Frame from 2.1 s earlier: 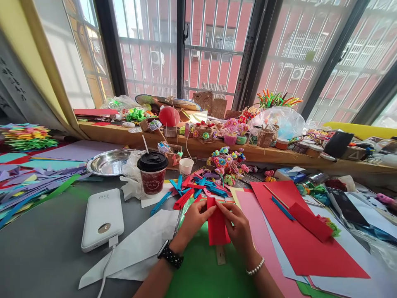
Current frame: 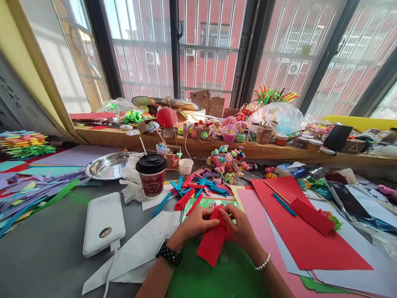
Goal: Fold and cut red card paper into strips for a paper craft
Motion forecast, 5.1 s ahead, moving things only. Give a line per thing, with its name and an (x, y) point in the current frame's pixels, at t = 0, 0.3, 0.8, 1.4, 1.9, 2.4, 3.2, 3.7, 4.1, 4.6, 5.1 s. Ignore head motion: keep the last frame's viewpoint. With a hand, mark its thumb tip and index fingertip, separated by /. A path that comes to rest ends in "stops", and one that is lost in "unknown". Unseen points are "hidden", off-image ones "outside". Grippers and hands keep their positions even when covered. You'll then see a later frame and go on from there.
small folded red paper piece: (213, 238) (211, 230) (211, 235) (215, 206) (211, 197) (215, 198) (220, 198) stops
left hand: (222, 220)/(223, 223) (220, 216)/(222, 215) (221, 221)/(223, 222) (214, 205)/(209, 197) (217, 206)/(210, 199) (217, 204)/(206, 191) (218, 207)/(206, 190) (220, 209)/(207, 189) (221, 211)/(211, 192) (221, 215)/(213, 197) (224, 216)/(214, 198)
right hand: (222, 209)/(222, 218) (222, 210)/(224, 221) (223, 211)/(225, 219) (229, 205)/(229, 210) (222, 209)/(223, 216) (224, 209)/(222, 217) (225, 214)/(220, 213) (224, 210)/(222, 211) (224, 208)/(223, 210) (224, 209)/(223, 209) (224, 207)/(225, 216)

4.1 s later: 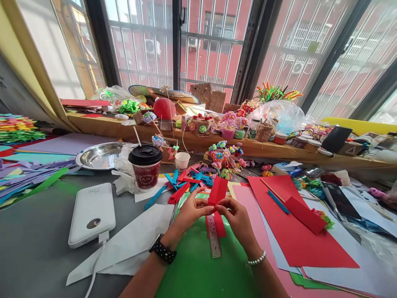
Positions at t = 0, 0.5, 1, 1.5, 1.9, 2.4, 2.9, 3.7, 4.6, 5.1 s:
small folded red paper piece: (217, 192) (215, 193) (216, 193) (209, 196) (207, 194) (210, 203) (213, 219) (210, 220) (209, 221) (207, 222)
left hand: (215, 208)/(206, 188) (215, 211)/(208, 193) (218, 213)/(209, 194) (216, 213)/(209, 194) (213, 206)/(208, 192) (218, 216)/(211, 195) (216, 206)/(217, 203) (210, 200)/(211, 207) (209, 199)/(209, 206) (210, 200)/(212, 204)
right hand: (218, 205)/(217, 207) (218, 206)/(217, 206) (219, 204)/(219, 212) (216, 206)/(218, 215) (212, 211)/(215, 218) (222, 203)/(219, 210) (220, 205)/(219, 202) (219, 208)/(213, 199) (219, 211)/(209, 201) (217, 206)/(213, 205)

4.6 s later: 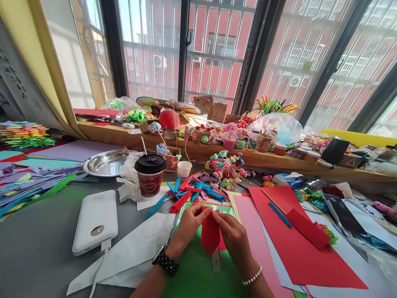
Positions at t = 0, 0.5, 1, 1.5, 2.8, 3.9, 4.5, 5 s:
small folded red paper piece: (210, 232) (209, 232) (211, 234) (212, 240) (207, 240) (210, 203) (212, 205) (215, 206)
left hand: (211, 209)/(210, 216) (212, 209)/(213, 213) (217, 219)/(215, 213) (218, 225)/(214, 210) (216, 227)/(212, 210) (213, 211)/(205, 199) (212, 211)/(203, 196) (213, 216)/(203, 196)
right hand: (220, 221)/(211, 210) (218, 216)/(214, 215) (219, 216)/(218, 224) (220, 216)/(217, 223) (217, 221)/(222, 234) (217, 214)/(217, 219) (219, 221)/(212, 219) (219, 222)/(215, 222)

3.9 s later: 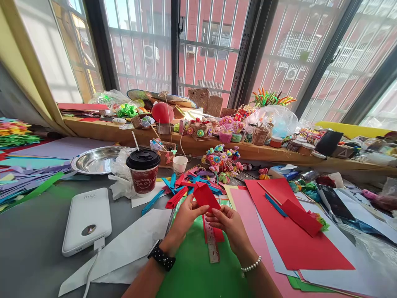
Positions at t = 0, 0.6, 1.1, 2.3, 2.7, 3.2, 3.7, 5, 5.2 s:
small folded red paper piece: (206, 198) (208, 200) (211, 200) (205, 197) (205, 199) (204, 203) (203, 202) (188, 194) (198, 201)
left hand: (209, 205)/(201, 193) (208, 206)/(200, 191) (210, 210)/(199, 190) (212, 212)/(207, 195) (211, 211)/(207, 197) (211, 210)/(204, 195) (211, 211)/(203, 195) (201, 200)/(198, 196) (208, 206)/(206, 200)
right hand: (214, 208)/(214, 213) (215, 215)/(208, 213) (215, 216)/(212, 217) (214, 208)/(217, 206) (210, 214)/(209, 221) (212, 213)/(211, 221) (211, 213)/(212, 223) (218, 208)/(216, 215) (215, 209)/(214, 212)

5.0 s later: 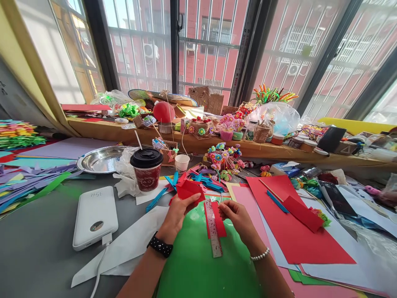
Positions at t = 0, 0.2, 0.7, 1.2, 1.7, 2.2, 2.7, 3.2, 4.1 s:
small folded red paper piece: (190, 191) (201, 198) (209, 206) (213, 207) (213, 208) (213, 208) (213, 209) (213, 210) (213, 213)
left hand: (204, 197)/(200, 193) (211, 202)/(208, 197) (203, 196)/(202, 192) (208, 205)/(207, 199) (207, 204)/(206, 200) (206, 204)/(209, 199) (206, 199)/(209, 199) (207, 204)/(208, 202) (211, 205)/(209, 204)
right hand: (220, 204)/(218, 211) (217, 205)/(216, 208) (222, 207)/(223, 213) (224, 205)/(221, 203) (225, 205)/(220, 203) (225, 206)/(219, 203) (226, 206)/(219, 204) (224, 207)/(218, 205) (221, 206)/(217, 207)

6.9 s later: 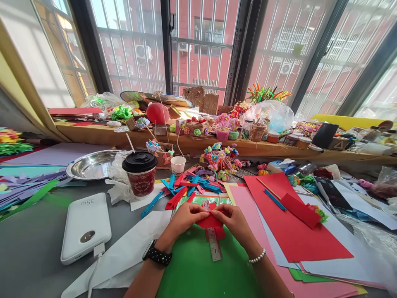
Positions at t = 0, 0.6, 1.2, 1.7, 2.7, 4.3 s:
small folded red paper piece: (209, 221) (210, 224) (210, 217) (211, 218) (210, 199) (204, 202)
left hand: (209, 214)/(208, 218) (212, 215)/(208, 220) (207, 210)/(204, 214) (207, 213)/(204, 216) (210, 207)/(208, 206) unknown
right hand: (213, 210)/(213, 215) (213, 212)/(213, 219) (221, 204)/(220, 213) (218, 207)/(218, 213) (210, 212)/(211, 216) (212, 212)/(216, 223)

